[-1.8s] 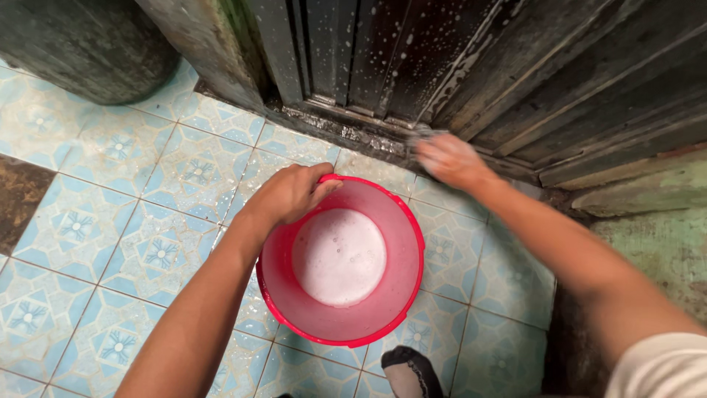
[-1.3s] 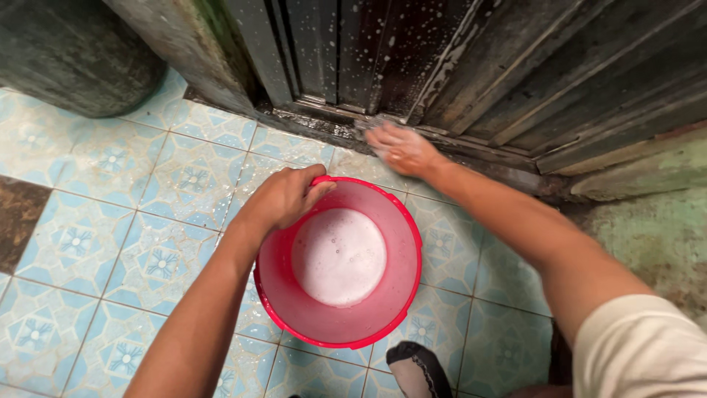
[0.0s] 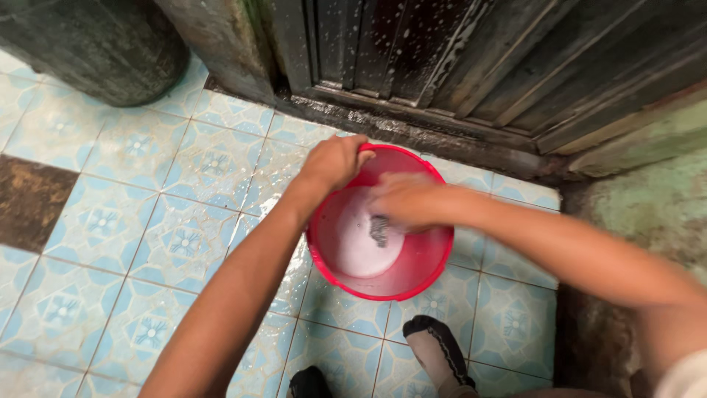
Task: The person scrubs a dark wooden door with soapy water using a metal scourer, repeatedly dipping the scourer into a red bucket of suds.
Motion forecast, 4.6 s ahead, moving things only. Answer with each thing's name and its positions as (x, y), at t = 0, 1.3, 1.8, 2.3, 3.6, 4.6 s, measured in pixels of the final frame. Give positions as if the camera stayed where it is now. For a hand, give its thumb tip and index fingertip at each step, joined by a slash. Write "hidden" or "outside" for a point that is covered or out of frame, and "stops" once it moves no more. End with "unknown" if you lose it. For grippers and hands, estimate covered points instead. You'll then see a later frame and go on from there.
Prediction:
red plastic bucket: (378, 224) (394, 228) (394, 225) (394, 225) (395, 205) (392, 226)
metal scourer: (380, 229) outside outside outside outside (430, 109)
left hand: (372, 152)/(363, 148) (395, 160)/(384, 156) (395, 155)/(381, 152) (394, 155)/(381, 153) (390, 151)/(376, 148) (390, 157)/(381, 154)
right hand: (399, 226)/(381, 215) outside outside outside outside (431, 128)/(429, 117)

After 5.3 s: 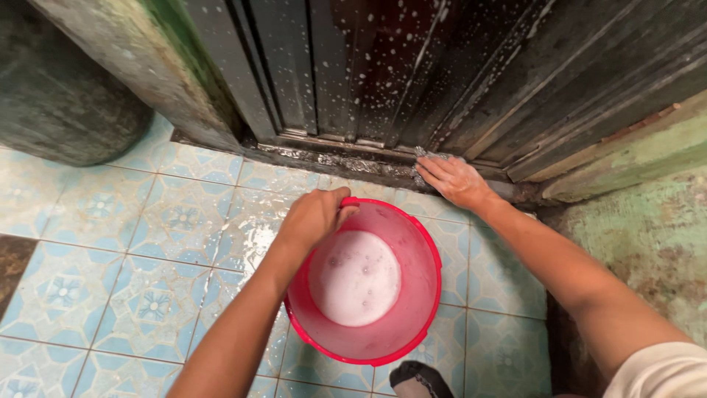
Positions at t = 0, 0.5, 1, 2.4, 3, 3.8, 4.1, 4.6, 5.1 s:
metal scourer: (426, 163) (412, 121) (436, 92) (435, 112) (430, 84) (407, 114) (396, 107) (374, 93) (376, 76)
left hand: (356, 209)/(344, 203) (355, 208)/(343, 205) (353, 207)/(343, 203) (350, 210)/(338, 205) (352, 208)/(340, 203) (347, 211)/(334, 204) stops
right hand: (435, 181)/(419, 165) (430, 137)/(419, 123) (448, 113)/(435, 98) (441, 125)/(439, 119) (442, 85)/(445, 67) (413, 125)/(413, 107) (381, 130)/(374, 119) (391, 106)/(384, 100) (398, 83)/(392, 75)

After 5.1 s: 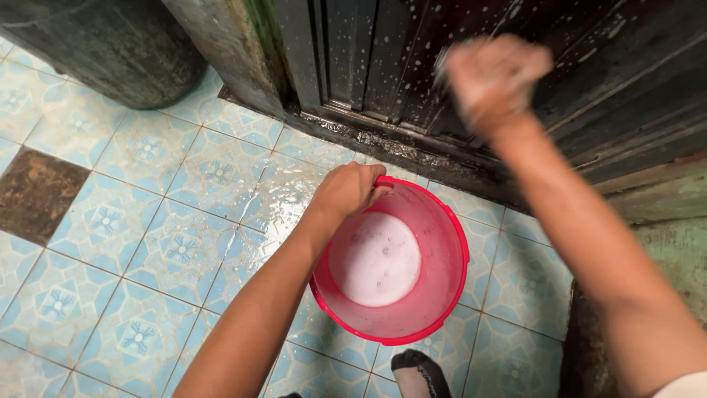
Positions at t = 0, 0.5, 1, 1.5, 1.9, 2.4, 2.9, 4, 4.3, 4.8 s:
red plastic bucket: (389, 260) (392, 265) (398, 269) (394, 276) (394, 276) (409, 276) (434, 268) stops
metal scourer: (444, 64) (412, 134) (401, 147) (338, 142) outside outside (303, 65) (311, 62) (315, 105) (307, 97)
left hand: (390, 190)/(374, 183) (391, 196)/(378, 187) (378, 155)/(373, 162) (318, 130)/(314, 117) outside outside (320, 74)/(303, 62) (321, 73)/(308, 65) (325, 104)/(311, 105) (312, 97)/(293, 90)
right hand: (466, 75)/(462, 66) (418, 145)/(415, 136) (398, 138)/(407, 123) (357, 171)/(368, 126) (344, 184)/(357, 150) (405, 192)/(415, 205) (455, 189)/(476, 196) stops

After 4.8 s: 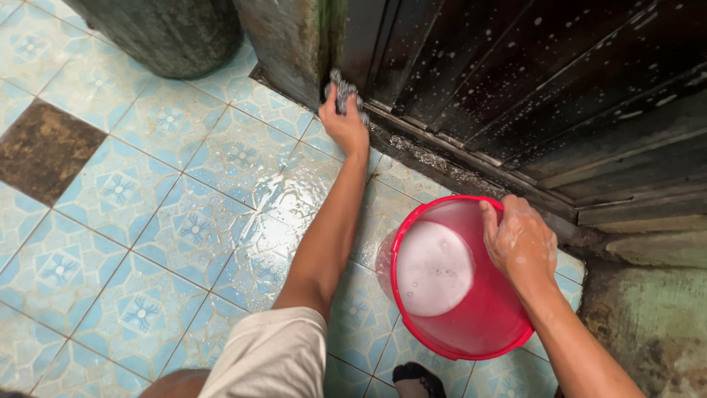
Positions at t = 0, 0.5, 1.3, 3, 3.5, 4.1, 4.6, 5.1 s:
red plastic bucket: (460, 276) (462, 276) (469, 274) (476, 279) (481, 280) (479, 277) (475, 275) (474, 272)
metal scourer: (346, 95) (376, 108) (391, 109) outside (429, 57) outside (403, 47) (404, 116)
left hand: (352, 96)/(334, 86) (381, 120)/(364, 100) (396, 108)/(392, 92) (458, 6)/outside (440, 61)/(442, 27) (443, 24)/outside (404, 68)/(398, 49) (411, 124)/(399, 109)

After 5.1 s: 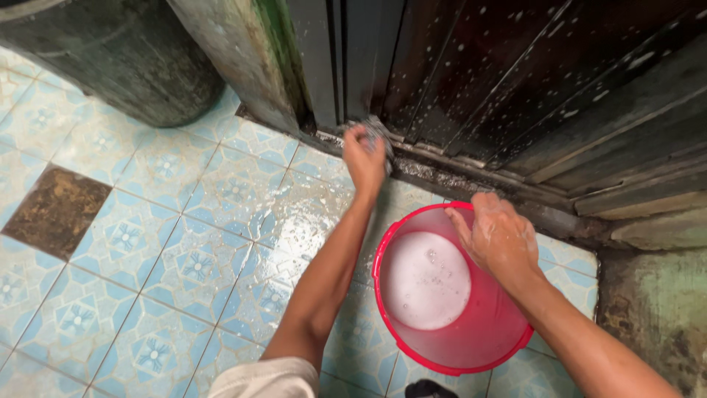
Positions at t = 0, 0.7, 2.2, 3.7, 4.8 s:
metal scourer: (374, 133) (389, 139) stops
left hand: (383, 140)/(368, 127) (388, 151)/(396, 135) (384, 154)/(395, 143) (389, 148)/(395, 134) (381, 148)/(392, 130)

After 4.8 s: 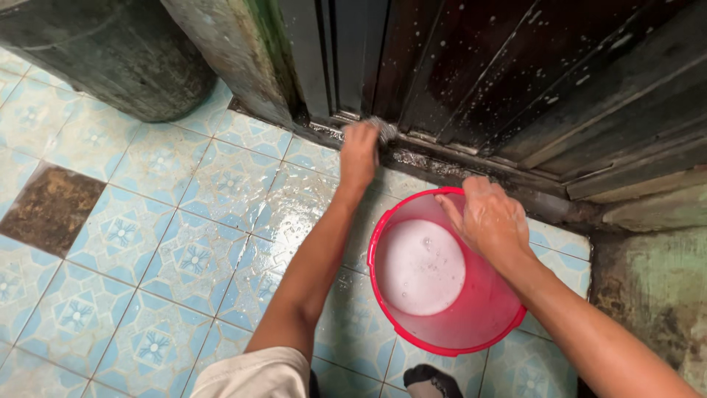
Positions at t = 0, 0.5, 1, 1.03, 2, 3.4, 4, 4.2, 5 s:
red plastic bucket: (446, 271) (446, 271) (444, 272) (445, 271) (445, 272) (417, 273) (352, 280) (351, 283) (344, 287)
metal scourer: (378, 129) (340, 123) (318, 116) (321, 116) (377, 150) (438, 212) (410, 127) (403, 108) (451, 24)
left hand: (367, 137)/(377, 119) (341, 138)/(349, 123) (333, 137)/(341, 125) (334, 137)/(342, 125) (361, 158)/(373, 141) (375, 221)/(412, 194) (393, 204)/(368, 198) (391, 203)/(367, 199) (394, 206)/(371, 194)
right hand: (441, 200)/(471, 196) (440, 201)/(470, 198) (436, 201)/(469, 198) (436, 201)/(469, 198) (437, 202)/(466, 195) (455, 229)/(441, 195) (418, 141)/(399, 123) (427, 110)/(399, 99) (472, 41)/(469, 10)

